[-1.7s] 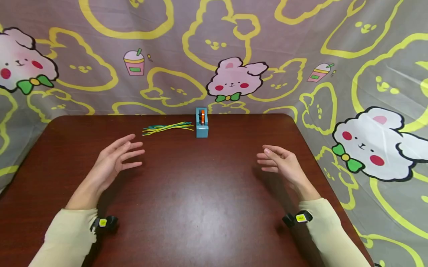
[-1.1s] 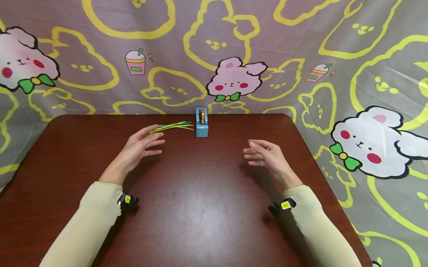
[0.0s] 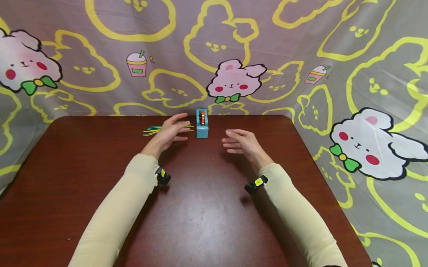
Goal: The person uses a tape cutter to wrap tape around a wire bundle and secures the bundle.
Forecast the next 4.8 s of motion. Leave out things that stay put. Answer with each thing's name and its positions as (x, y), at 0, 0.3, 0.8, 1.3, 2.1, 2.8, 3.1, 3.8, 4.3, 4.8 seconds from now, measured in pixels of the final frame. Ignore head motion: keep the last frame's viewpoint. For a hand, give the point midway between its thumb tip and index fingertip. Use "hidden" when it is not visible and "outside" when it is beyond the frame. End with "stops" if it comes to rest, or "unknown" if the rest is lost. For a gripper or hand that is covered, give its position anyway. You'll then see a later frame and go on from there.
left hand: (187, 118) (193, 118) (195, 118) (198, 120) stops
right hand: (225, 132) (219, 129) (210, 126) (204, 125) stops

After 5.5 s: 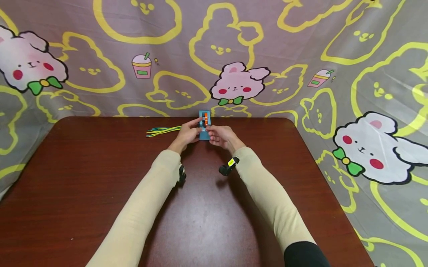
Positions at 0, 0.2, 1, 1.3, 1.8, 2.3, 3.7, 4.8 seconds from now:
right hand: (206, 128) (207, 129) (206, 132) (206, 133) (207, 134) (206, 135) (206, 139) (206, 143)

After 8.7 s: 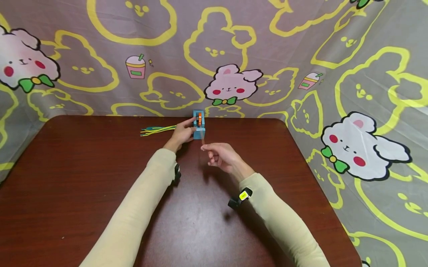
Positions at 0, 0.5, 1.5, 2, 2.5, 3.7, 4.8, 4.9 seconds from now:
left hand: (195, 122) (195, 122) (195, 122) (195, 122) (195, 122) (166, 123) (162, 128) (162, 128)
right hand: (203, 148) (202, 149) (204, 151) (205, 153) (204, 155) (202, 159) stops

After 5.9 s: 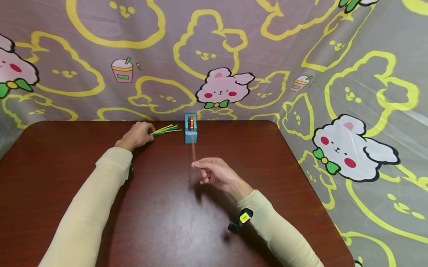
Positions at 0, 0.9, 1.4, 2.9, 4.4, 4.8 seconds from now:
yellow and green wire bundle: (156, 133) (155, 132) (154, 133) (151, 137) (175, 151) (183, 155)
left hand: (152, 135) (152, 135) (153, 135) (150, 138) (173, 152) (181, 156)

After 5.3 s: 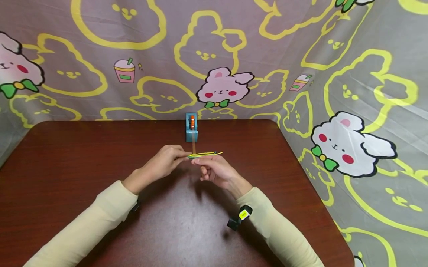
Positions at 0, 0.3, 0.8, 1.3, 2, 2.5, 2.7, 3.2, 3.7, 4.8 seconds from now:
right hand: (194, 162) (194, 162) (195, 163) (195, 165) (196, 166) (194, 162) (194, 161) (195, 162) (198, 163) (206, 153)

